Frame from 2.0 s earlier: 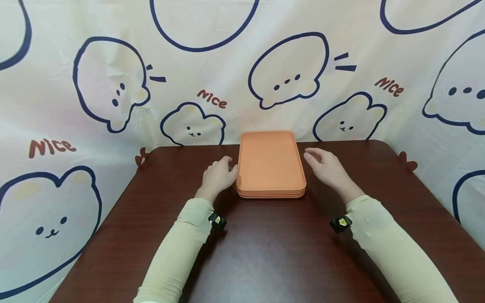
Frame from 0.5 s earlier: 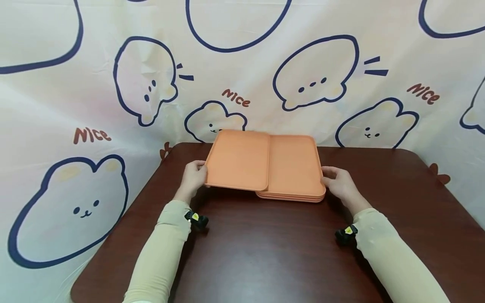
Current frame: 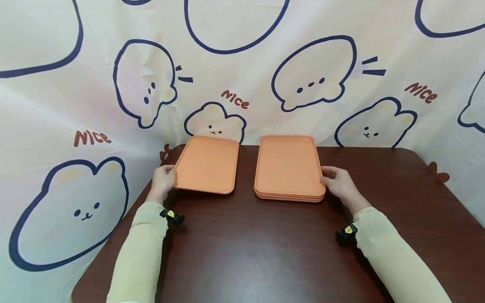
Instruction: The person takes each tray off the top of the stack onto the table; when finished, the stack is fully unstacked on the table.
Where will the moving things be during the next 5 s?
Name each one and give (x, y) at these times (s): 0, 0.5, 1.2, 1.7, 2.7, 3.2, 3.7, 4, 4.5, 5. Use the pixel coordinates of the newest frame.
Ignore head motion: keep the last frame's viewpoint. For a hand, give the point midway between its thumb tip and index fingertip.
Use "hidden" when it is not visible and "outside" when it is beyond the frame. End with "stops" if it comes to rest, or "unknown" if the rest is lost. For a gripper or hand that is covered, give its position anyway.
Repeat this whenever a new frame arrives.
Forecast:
orange plastic tray: (208, 164) (203, 166) (198, 167) stops
orange plastic tray: (289, 165) (289, 165) (289, 165) (289, 165) (279, 165) (260, 164) (253, 165) (254, 163) (258, 163) (278, 162)
left hand: (169, 167) (164, 174) (174, 163) (228, 166) (242, 176) (223, 174) (219, 171) stops
right hand: (316, 172) (317, 172) (317, 172) (322, 172) (305, 176) (286, 175) (278, 174) (279, 172) (283, 166) (306, 167)

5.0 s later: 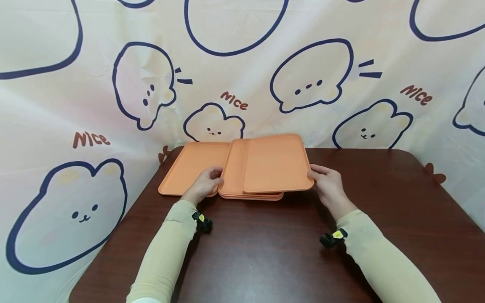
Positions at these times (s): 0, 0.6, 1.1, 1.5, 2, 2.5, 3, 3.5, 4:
orange plastic tray: (277, 163) (306, 164) (324, 169) (319, 170) (314, 173) stops
orange plastic tray: (236, 167) (236, 167) (236, 167) (236, 167) (236, 167) (236, 167) (236, 167) (251, 168) (254, 165)
right hand: (304, 168) (336, 170) (354, 176) (348, 177) (345, 181) (318, 168) (283, 171) (276, 175) (281, 169)

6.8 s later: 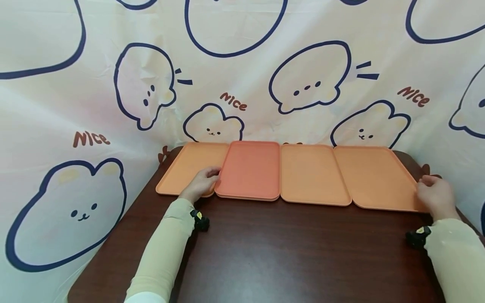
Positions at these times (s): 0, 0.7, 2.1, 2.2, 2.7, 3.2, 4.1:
coral pink plastic tray: (250, 169) (250, 169) (253, 167) (256, 166) (285, 165) (290, 185) (293, 239)
right hand: (417, 179) (332, 162) (278, 168) (280, 164) (306, 149) (301, 157) (289, 196)

